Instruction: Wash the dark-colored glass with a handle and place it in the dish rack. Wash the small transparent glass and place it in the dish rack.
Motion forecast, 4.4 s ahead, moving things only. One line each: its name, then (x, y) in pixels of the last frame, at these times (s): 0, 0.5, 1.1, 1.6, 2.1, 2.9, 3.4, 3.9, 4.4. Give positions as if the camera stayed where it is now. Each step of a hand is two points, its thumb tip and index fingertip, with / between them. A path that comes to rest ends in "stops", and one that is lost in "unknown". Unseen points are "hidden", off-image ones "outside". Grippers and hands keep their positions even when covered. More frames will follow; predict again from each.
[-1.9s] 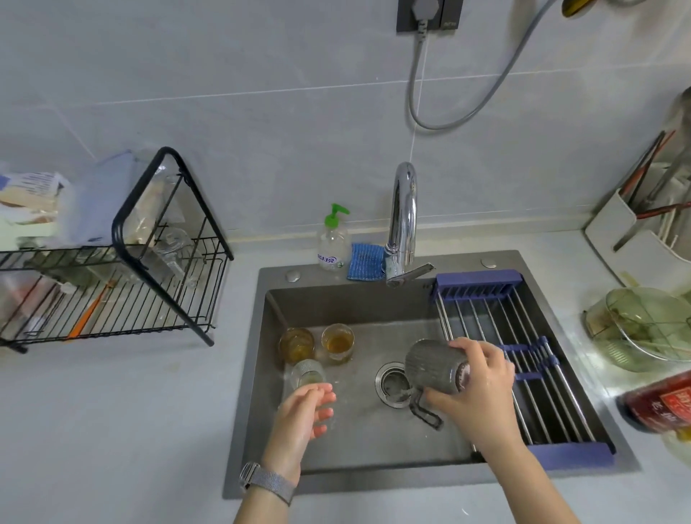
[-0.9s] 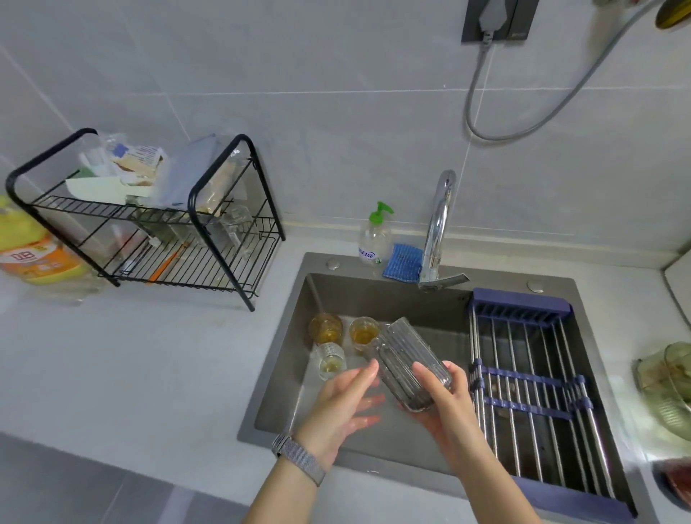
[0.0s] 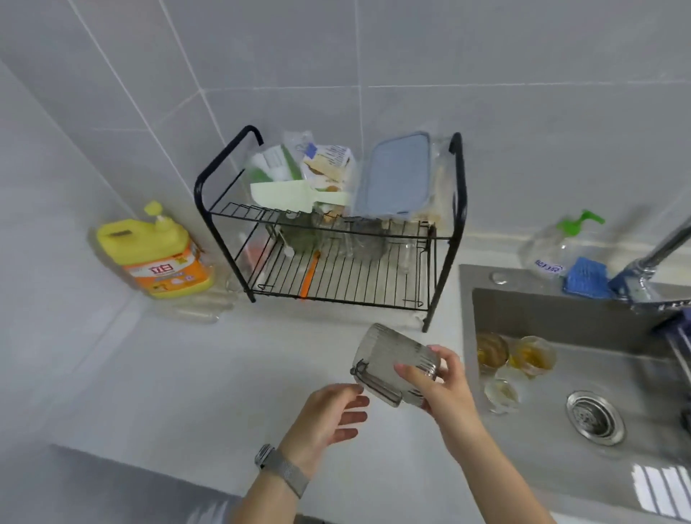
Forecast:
dark glass mug with handle: (394, 365) (325, 287) (278, 255) (277, 257) stops
left hand: (357, 387)/(366, 392) (243, 360)/(256, 354) (196, 314)/(205, 310) (202, 310)/(211, 306) (247, 323)/(254, 321) (527, 431)/(547, 432) (542, 395)/(557, 396) (578, 374)/(592, 369) (571, 388)/(586, 381)
right hand: (396, 369)/(421, 350) (306, 287)/(340, 265) (253, 258)/(282, 238) (249, 267)/(270, 229) (306, 300)/(321, 280) (592, 449)/(594, 430) (595, 418)/(594, 405) (580, 387)/(584, 350) (528, 375)/(531, 342)

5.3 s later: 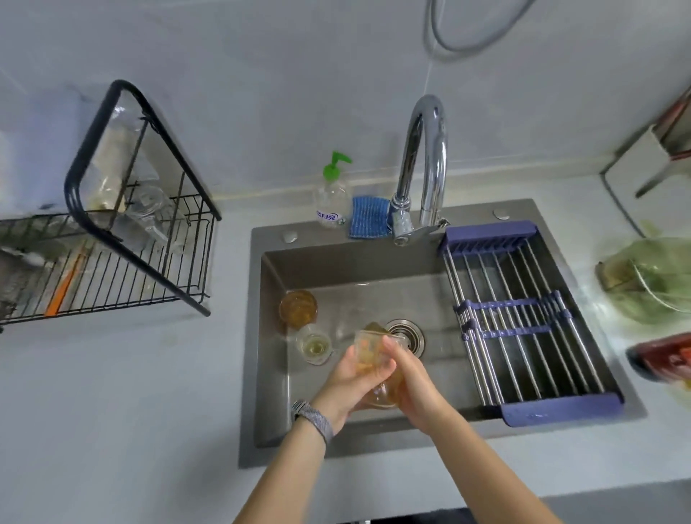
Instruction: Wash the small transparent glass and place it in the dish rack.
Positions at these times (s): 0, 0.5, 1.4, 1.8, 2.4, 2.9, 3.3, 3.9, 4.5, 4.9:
small transparent glass: (376, 365) (384, 332) (410, 299) (397, 295) (403, 299) (390, 293) (400, 304) (397, 307) (384, 290) (397, 313)
chrome faucet lever: (425, 232) (437, 220) hidden hidden hidden hidden hidden hidden hidden hidden
left hand: (402, 361)/(391, 348) (397, 311)/(410, 335) (434, 330)/(423, 285) (382, 270)/(380, 275) (388, 271)/(407, 281) (376, 280)/(389, 291) (390, 278)/(397, 292) (391, 277)/(398, 294) (380, 265)/(390, 279) (386, 282)/(397, 296)
right hand: (376, 340)/(358, 347) (426, 226)/(427, 206) (412, 299)/(400, 288) (404, 312)/(387, 291) (420, 304)/(414, 309) (414, 280)/(422, 269) (408, 350)/(379, 313) (412, 325)/(381, 313) (395, 316)/(381, 307) (406, 325)/(372, 313)

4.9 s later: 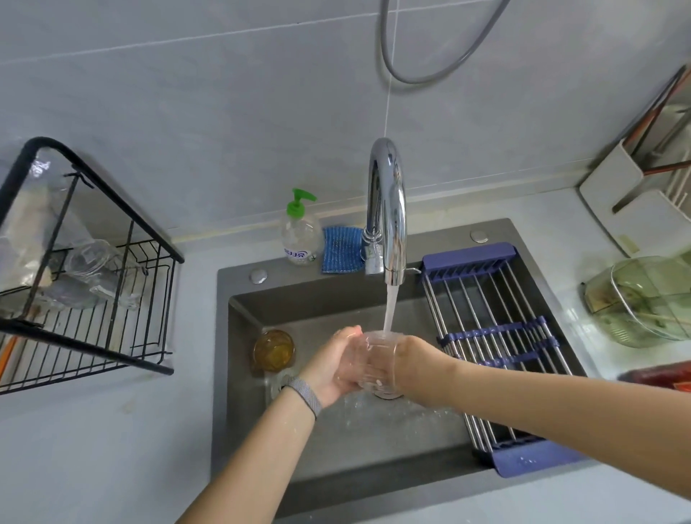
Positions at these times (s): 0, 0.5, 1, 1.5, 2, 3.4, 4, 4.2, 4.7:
small transparent glass: (374, 361) (374, 362) (372, 348) (363, 352) (377, 356) (362, 342) (361, 335) (360, 346) (357, 338)
left hand: (360, 327)/(373, 341) (363, 333)/(374, 344) (356, 318)/(357, 322) (358, 320)/(370, 331) (362, 318)/(369, 321) (353, 322)/(377, 329) (344, 317)/(371, 322) (339, 318)/(364, 325) (329, 320)/(359, 325)
right hand: (384, 375)/(347, 364) (365, 374)/(350, 377) (346, 346)/(336, 346) (361, 377)/(353, 368) (389, 345)/(393, 309) (365, 355)/(369, 365) (352, 342)/(371, 365) (346, 356)/(345, 364) (341, 351)/(351, 372)

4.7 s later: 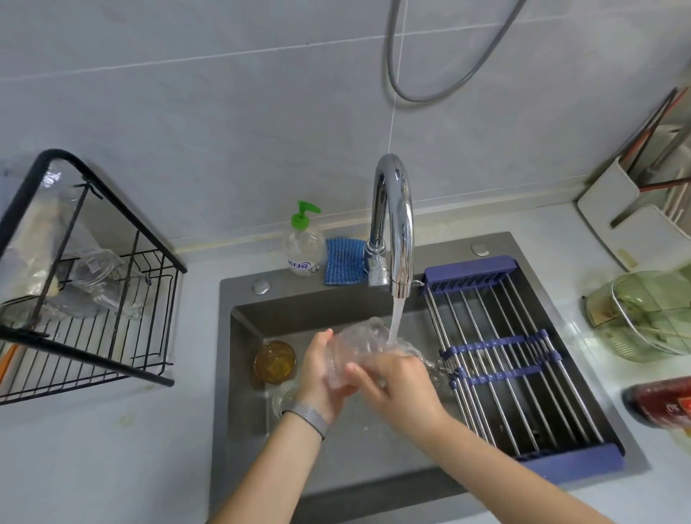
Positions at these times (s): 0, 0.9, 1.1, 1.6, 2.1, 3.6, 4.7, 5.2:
small transparent glass: (362, 350) (395, 365) (393, 366) (384, 358) (389, 361) (384, 363) (386, 354) (390, 341)
left hand: (333, 331)/(363, 337) (375, 333)/(378, 335) (372, 334)/(384, 341) (374, 337)/(389, 352) (390, 338)/(399, 347) (369, 336)/(379, 343) (376, 328)/(387, 328) (371, 318)/(380, 321)
right hand: (346, 363)/(356, 385) (387, 377)/(385, 368) (397, 372)/(391, 370) (408, 342)/(382, 337) (399, 343)/(393, 344) (394, 359)/(382, 354) (398, 341)/(387, 340) (395, 337)/(391, 333)

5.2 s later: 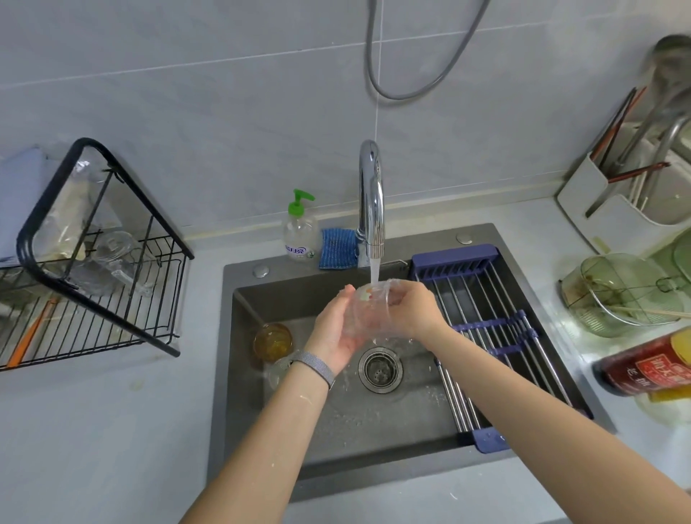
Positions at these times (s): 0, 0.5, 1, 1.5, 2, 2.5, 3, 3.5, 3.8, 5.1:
small transparent glass: (374, 310) (364, 316) (360, 321) (365, 315) (375, 315) (348, 325) (373, 309) (362, 314) (358, 323) (368, 315)
left hand: (356, 288)/(366, 295) (346, 295)/(361, 305) (341, 301)/(350, 314) (338, 297)/(357, 307) (378, 297)/(360, 292) (338, 335)/(352, 323) (376, 305)/(365, 302) (367, 351)/(365, 352) (349, 367)/(357, 357) (397, 328)/(381, 318)
right hand: (378, 306)/(374, 303) (379, 306)/(374, 313) (361, 306)/(346, 297) (363, 308)/(355, 306) (379, 317)/(377, 310) (348, 362)/(350, 310) (367, 349)/(366, 318) (362, 353)/(365, 315) (362, 354)/(366, 324) (399, 285)/(369, 308)

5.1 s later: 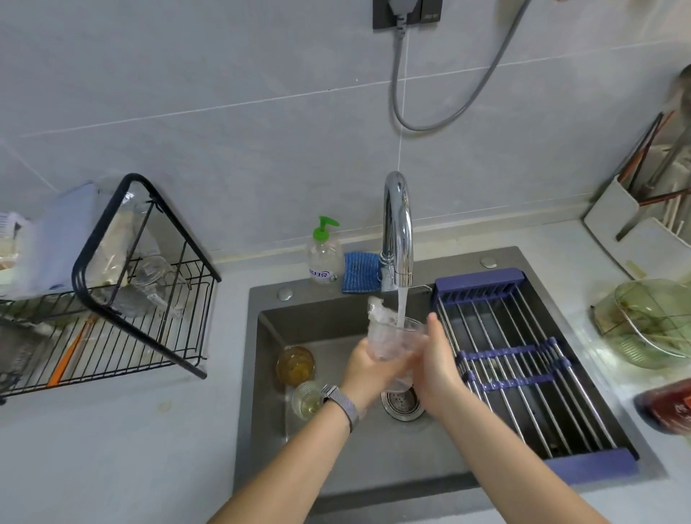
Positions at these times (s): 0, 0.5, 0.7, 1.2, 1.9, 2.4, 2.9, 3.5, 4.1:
small transparent glass: (394, 341) (389, 332) (399, 339) (404, 322) (401, 346) (400, 334) (393, 328) (389, 341) (386, 338)
left hand: (425, 356)/(407, 344) (416, 341)/(403, 341) (415, 354)/(407, 343) (386, 310)/(387, 302) (370, 307)/(391, 318) (376, 308)/(412, 320) (418, 337)/(400, 315) (380, 312)/(396, 325) (374, 308)/(378, 320)
right hand: (425, 312)/(394, 334) (401, 311)/(391, 323) (374, 329)/(385, 327) (394, 309)/(388, 325) (380, 314)/(384, 321) (400, 295)/(395, 291) (428, 293)/(402, 314) (391, 323)/(409, 356) (379, 306)/(396, 338)

